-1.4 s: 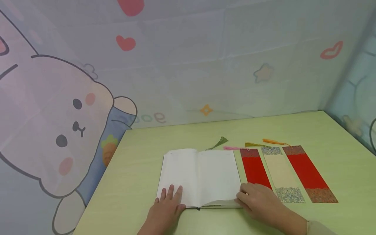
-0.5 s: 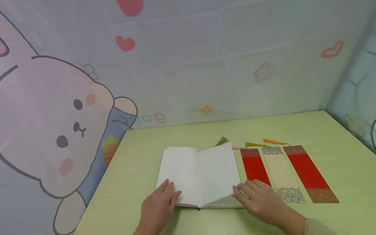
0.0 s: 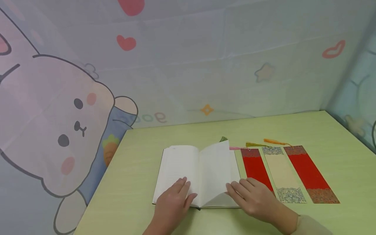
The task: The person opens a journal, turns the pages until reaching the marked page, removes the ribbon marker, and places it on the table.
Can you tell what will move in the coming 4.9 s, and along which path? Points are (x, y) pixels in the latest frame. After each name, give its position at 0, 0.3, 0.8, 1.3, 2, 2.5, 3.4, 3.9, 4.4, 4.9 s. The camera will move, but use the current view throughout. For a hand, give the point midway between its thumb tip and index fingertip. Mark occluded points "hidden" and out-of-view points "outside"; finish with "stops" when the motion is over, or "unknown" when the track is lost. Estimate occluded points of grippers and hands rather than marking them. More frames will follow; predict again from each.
left hand: (191, 184) (204, 185) (209, 183) (202, 180) (194, 181) (184, 187) (181, 192) stops
right hand: (224, 185) (222, 186) (224, 187) (227, 186) (233, 188) (236, 196) (235, 200) (236, 200) stops

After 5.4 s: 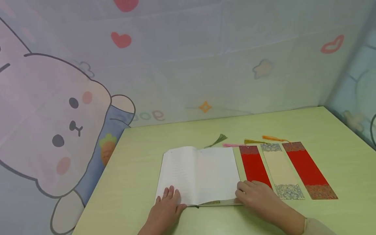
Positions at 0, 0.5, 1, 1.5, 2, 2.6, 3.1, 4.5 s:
left hand: (181, 193) (181, 193) (180, 193) (180, 192) (181, 188) (200, 187) (205, 182) (190, 182)
right hand: (232, 196) (232, 194) (229, 190) (227, 189) (224, 188) (221, 188) (221, 188) (221, 185)

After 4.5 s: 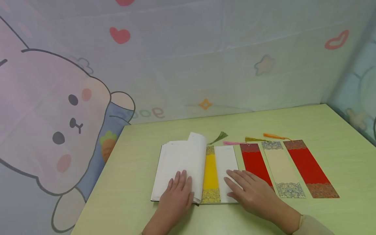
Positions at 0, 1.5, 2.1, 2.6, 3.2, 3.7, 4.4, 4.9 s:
left hand: (190, 180) (181, 190) unknown
right hand: (221, 183) (217, 173) (215, 165) (214, 166) (212, 169) (213, 167) (214, 165) (218, 160)

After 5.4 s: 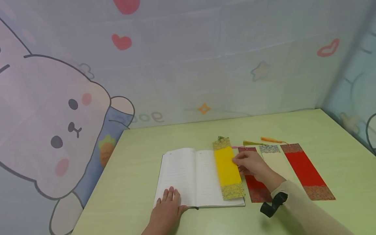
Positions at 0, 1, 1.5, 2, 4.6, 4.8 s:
yellow bookmark with green tassel: (228, 168) (260, 156) (275, 151) hidden (331, 170) (331, 170)
right hand: (229, 156) (260, 145) (275, 141) unknown

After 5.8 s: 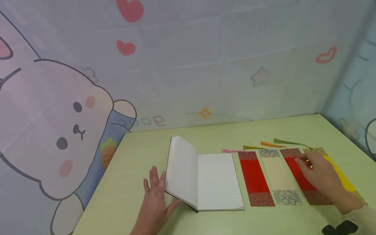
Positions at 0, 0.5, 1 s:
black-covered journal: (201, 178) (212, 178) hidden
left hand: (172, 182) (192, 188) unknown
right hand: (289, 158) (273, 163) unknown

